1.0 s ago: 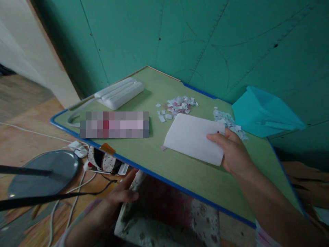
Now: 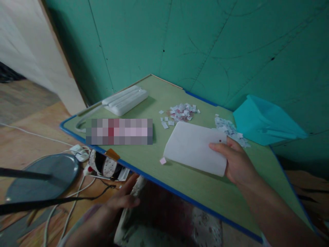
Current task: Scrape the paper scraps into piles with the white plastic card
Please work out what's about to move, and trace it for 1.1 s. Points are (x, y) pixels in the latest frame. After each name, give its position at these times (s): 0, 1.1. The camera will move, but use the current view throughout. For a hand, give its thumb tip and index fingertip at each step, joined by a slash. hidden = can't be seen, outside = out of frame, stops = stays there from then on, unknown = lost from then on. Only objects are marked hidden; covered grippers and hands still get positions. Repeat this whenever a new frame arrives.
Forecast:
white plastic card: (196, 148) (203, 155)
right hand: (207, 143)/(206, 137) (211, 147)/(209, 144)

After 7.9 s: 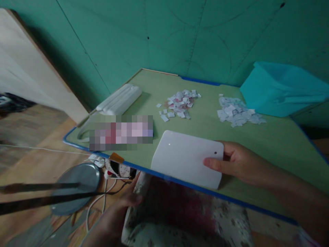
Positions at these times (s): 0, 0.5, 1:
white plastic card: (188, 159) (221, 129) (243, 126)
patterned fabric bin: (186, 216) (193, 222) (199, 226)
right hand: (201, 162)/(192, 157) (236, 137)/(229, 130) (253, 124)/(248, 117)

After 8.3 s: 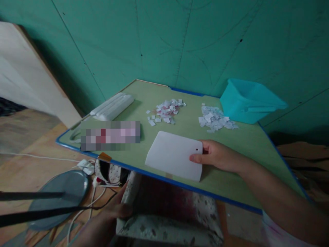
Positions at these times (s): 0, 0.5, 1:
patterned fabric bin: (170, 211) (173, 211) (174, 216)
left hand: (133, 212)/(140, 177) (135, 209)/(145, 182) (132, 213)/(143, 185)
right hand: (188, 160)/(181, 154) (187, 164)/(180, 159) (187, 166)/(180, 161)

